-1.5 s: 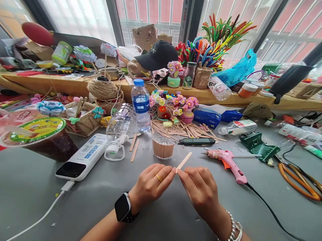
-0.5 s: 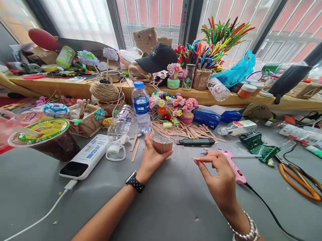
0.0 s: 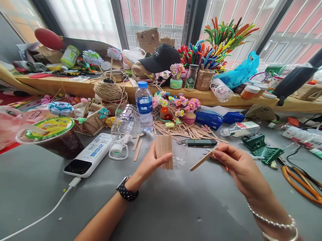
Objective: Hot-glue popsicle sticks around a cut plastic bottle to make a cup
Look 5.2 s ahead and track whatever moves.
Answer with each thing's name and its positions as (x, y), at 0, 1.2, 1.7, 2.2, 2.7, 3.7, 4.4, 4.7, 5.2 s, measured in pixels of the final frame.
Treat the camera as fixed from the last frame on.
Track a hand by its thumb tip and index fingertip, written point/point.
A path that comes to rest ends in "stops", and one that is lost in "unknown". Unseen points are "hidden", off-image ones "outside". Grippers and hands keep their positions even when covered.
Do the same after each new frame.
cut plastic bottle cup covered with popsicle sticks: (168, 152) (174, 151) stops
wooden popsicle stick: (203, 159) (184, 157) (183, 156) stops
left hand: (172, 152)/(164, 141) (175, 152)/(169, 138) (176, 152)/(170, 138) (177, 153)/(170, 137) (176, 155)/(167, 137) (179, 162)/(166, 137) stops
right hand: (213, 152)/(214, 154) (190, 143)/(190, 144) (189, 142)/(190, 144) (188, 142)/(188, 144) stops

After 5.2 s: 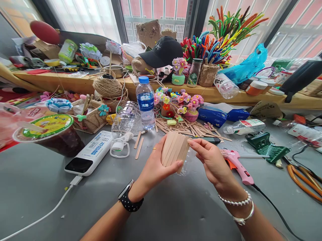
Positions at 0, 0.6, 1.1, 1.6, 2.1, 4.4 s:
cut plastic bottle cup covered with popsicle sticks: (176, 151) (171, 151) (172, 154) (175, 156) (175, 156) (170, 158)
left hand: (181, 161)/(168, 135) (177, 164)/(162, 133) (178, 169)/(162, 135) (182, 168)/(168, 140) (182, 166)/(169, 141) unknown
right hand: (189, 140)/(189, 143) (185, 150)/(185, 144) (185, 155)/(187, 154) (186, 149)/(185, 140) (186, 147)/(184, 141) (192, 165)/(190, 168)

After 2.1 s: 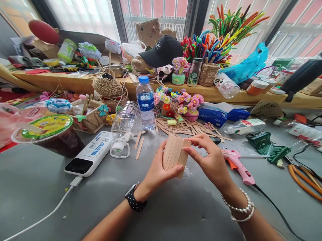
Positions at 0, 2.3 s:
right hand: (187, 147)/(185, 141) (193, 165)/(191, 168)

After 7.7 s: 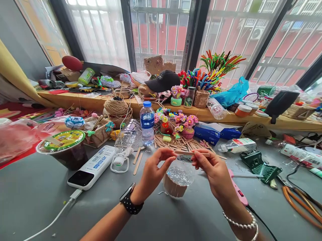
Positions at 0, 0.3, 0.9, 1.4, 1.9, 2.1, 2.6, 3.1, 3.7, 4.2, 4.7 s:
wooden popsicle stick: (187, 153) (197, 146) (213, 143) (234, 137) (223, 145) (231, 143) (245, 140) (233, 142) (226, 144) (218, 147) (204, 155)
left hand: (173, 158)/(173, 153) (190, 164)/(187, 144) (178, 149)/(177, 150) (124, 137)/(123, 138) (220, 177)/(224, 170) (202, 155)/(201, 157) (154, 120)/(151, 123) (158, 195)/(165, 189) (143, 167)/(150, 169) (178, 205)/(159, 158) (181, 179)/(167, 156)
right hand: (196, 154)/(193, 152) (208, 149)/(205, 147) (228, 145)/(225, 144) (249, 141)/(244, 139) (239, 147)/(234, 147) (246, 145)/(242, 144) (259, 142)/(255, 142) (248, 144)/(245, 143) (242, 145)/(237, 144) (233, 147)/(230, 145) (218, 148)/(209, 151)

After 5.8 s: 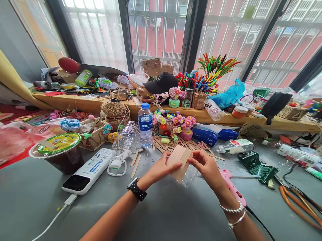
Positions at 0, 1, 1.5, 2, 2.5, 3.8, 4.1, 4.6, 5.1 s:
cut plastic bottle cup covered with popsicle sticks: (182, 165) (178, 157) (177, 158) (177, 157) (177, 157) (175, 157) (176, 155) (177, 156) (178, 158)
wooden popsicle stick: (186, 167) (183, 162) (180, 164) (180, 165) (180, 164) (180, 164) (182, 163) (183, 163) (185, 163)
left hand: (182, 164)/(174, 156) (176, 174)/(164, 147) (172, 168)/(166, 147) (171, 167)/(165, 146) (170, 167)/(165, 145) (169, 165)/(165, 149) (172, 169)/(162, 148) (171, 170)/(164, 149) (176, 172)/(171, 152)
right hand: (188, 159)/(189, 156) (191, 156)/(188, 157) (190, 160)/(187, 165) (185, 161)/(181, 163) (185, 162)/(180, 166) (183, 162)/(179, 164) (184, 161)/(182, 158) (186, 160)/(187, 154) (187, 160)/(189, 150)

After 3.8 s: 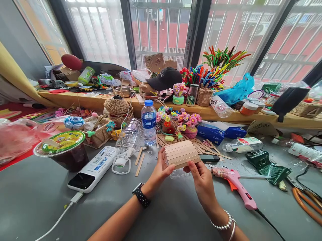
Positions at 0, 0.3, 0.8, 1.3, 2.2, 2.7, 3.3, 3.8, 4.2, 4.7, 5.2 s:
cut plastic bottle cup covered with popsicle sticks: (182, 156) (183, 154) (184, 155) (185, 157) (183, 168) (182, 170) (180, 165) stops
wooden popsicle stick: (187, 163) (189, 162) (190, 162) (192, 162) (188, 169) (186, 171) (182, 165) (184, 166) stops
left hand: (175, 164)/(170, 147) (178, 168)/(167, 146) (178, 170)/(169, 147) (183, 172)/(177, 150) (187, 179)/(183, 157) (188, 179)/(182, 156) (183, 169)/(177, 153) stops
right hand: (190, 161)/(185, 163) (191, 160)/(188, 156) (193, 159)/(194, 153) (194, 159)/(196, 148) (188, 163)/(190, 150) (186, 164)/(187, 153) (180, 185)/(186, 147) (182, 185)/(185, 149) (181, 185)/(189, 147) stops

